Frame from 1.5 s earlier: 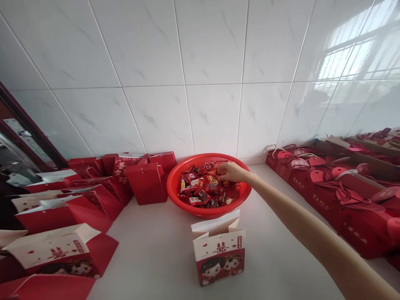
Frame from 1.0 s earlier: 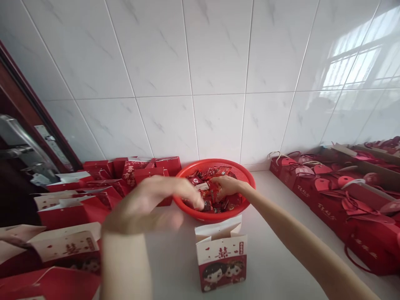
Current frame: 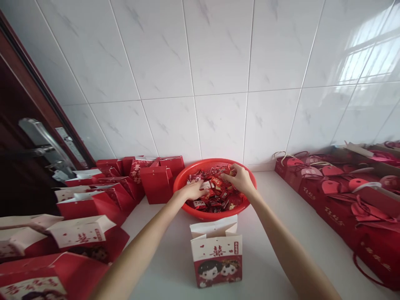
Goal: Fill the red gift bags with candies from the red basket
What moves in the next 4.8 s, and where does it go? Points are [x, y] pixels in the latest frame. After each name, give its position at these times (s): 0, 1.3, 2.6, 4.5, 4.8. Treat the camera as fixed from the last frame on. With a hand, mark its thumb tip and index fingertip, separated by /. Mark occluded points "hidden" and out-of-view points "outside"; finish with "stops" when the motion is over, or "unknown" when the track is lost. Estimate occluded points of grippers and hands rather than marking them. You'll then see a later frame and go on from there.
bunch of red and white wrapped candies: [221, 176] [214, 181] [219, 179] [221, 177] [221, 177]
left hand: [208, 192]/[203, 187] [202, 178]/[213, 175] [201, 174]/[206, 170] [210, 195]/[204, 199] [204, 214]/[217, 200]
right hand: [220, 174]/[230, 175] [216, 175]/[224, 184] [221, 179]/[223, 180] stops

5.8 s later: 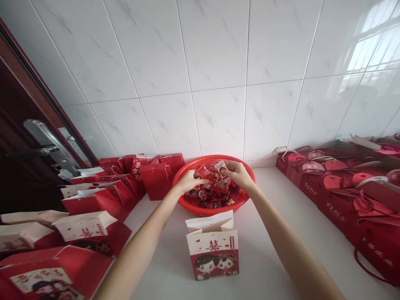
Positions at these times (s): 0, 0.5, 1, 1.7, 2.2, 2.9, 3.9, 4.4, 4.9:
left hand: [211, 182]/[207, 175] [203, 197]/[208, 179] [204, 176]/[203, 166] [210, 183]/[212, 169] [211, 179]/[212, 179] [209, 186]/[212, 182] [213, 188]/[209, 185] [209, 175]/[204, 176] [196, 176]/[200, 175]
right hand: [221, 171]/[223, 171] [221, 172]/[222, 172] [220, 172]/[222, 171] [219, 170]/[221, 171] [217, 173]/[215, 169] [221, 167]/[220, 165] stops

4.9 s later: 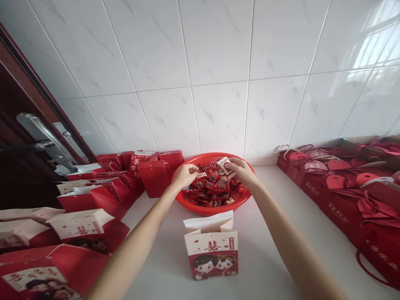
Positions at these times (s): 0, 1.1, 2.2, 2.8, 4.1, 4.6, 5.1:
left hand: [195, 174]/[199, 173] [211, 169]/[208, 168] [217, 171]/[215, 163] [205, 179]/[204, 182] [203, 203]/[205, 197] [207, 184]/[208, 177] [208, 187]/[213, 181]

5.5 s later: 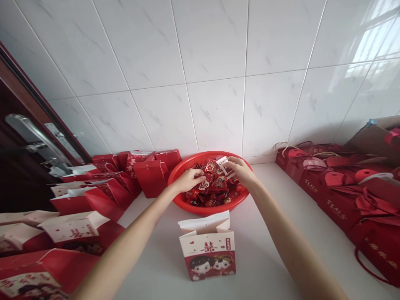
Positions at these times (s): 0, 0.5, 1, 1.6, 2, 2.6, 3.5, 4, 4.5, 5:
red and cream gift bag with cartoon couple: [208, 249] [208, 249] [208, 249] [208, 249] [208, 249] [208, 249] [208, 249] [208, 249] [209, 250] [214, 237]
bunch of red and white wrapped candies: [221, 168] [221, 168] [222, 168] [222, 168] [223, 168] [222, 169] [210, 174] [211, 174] [225, 167] [230, 186]
left hand: [208, 177]/[203, 181] [197, 170]/[200, 166] [193, 181]/[204, 175] [197, 186]/[206, 186] [198, 189]/[209, 174] [203, 174]/[204, 175] [189, 169]/[184, 152] [190, 176]/[186, 160] [194, 232]/[202, 232] [201, 227]/[206, 216]
right hand: [222, 164]/[221, 164] [222, 164]/[221, 164] [223, 163]/[223, 163] [223, 163]/[222, 163] [224, 163]/[224, 164] [224, 163]/[223, 162] [216, 168]/[215, 163] [221, 168]/[223, 165] [233, 164]/[235, 159] [233, 185]/[234, 178]

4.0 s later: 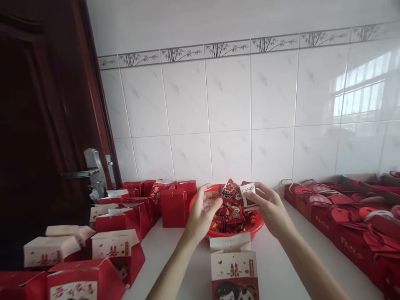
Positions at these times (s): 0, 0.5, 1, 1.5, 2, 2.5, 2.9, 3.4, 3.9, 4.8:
red and cream gift bag with cartoon couple: [234, 276] [234, 277] [237, 267] [243, 274] [245, 275] [246, 278] [247, 279] [246, 279] [246, 280] [242, 268]
bunch of red and white wrapped candies: [238, 195] [248, 190] [254, 200] [256, 211] [244, 235] [247, 236] [245, 241] [245, 237] [240, 247] hidden
left hand: [220, 198]/[214, 187] [227, 243]/[231, 248] [228, 244]/[231, 238] [232, 257]/[237, 236] [231, 266]/[237, 243] [233, 270]/[241, 240] [234, 271]/[238, 251] [233, 269]/[239, 245] [232, 268]/[237, 246] [232, 246]/[242, 243]
right hand: [246, 190]/[245, 190] [254, 187]/[254, 185] [257, 198]/[256, 196] [261, 214]/[257, 208] [250, 237]/[240, 232] [255, 237]/[244, 234] [253, 240]/[247, 246] [252, 235]/[241, 243] [244, 246]/[233, 252] [253, 236]/[244, 217]

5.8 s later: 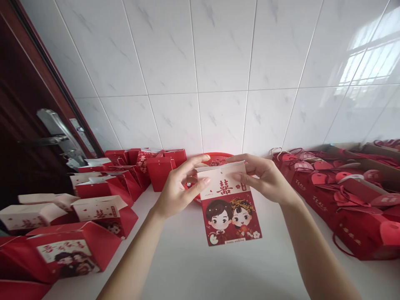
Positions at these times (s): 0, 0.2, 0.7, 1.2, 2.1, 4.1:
red and cream gift bag with cartoon couple: [229, 204] [230, 206] [224, 203] [229, 201] [250, 234] hidden
left hand: [210, 178]/[210, 159] [211, 179]/[214, 168] [209, 177]/[213, 174] [213, 185]/[216, 179] [235, 212]/[237, 214] [96, 202]/[106, 197]
right hand: [234, 176]/[225, 165] [235, 176]/[226, 168] [234, 173]/[223, 170] [235, 172]/[237, 177] [268, 211]/[265, 214] [278, 239]/[270, 235]

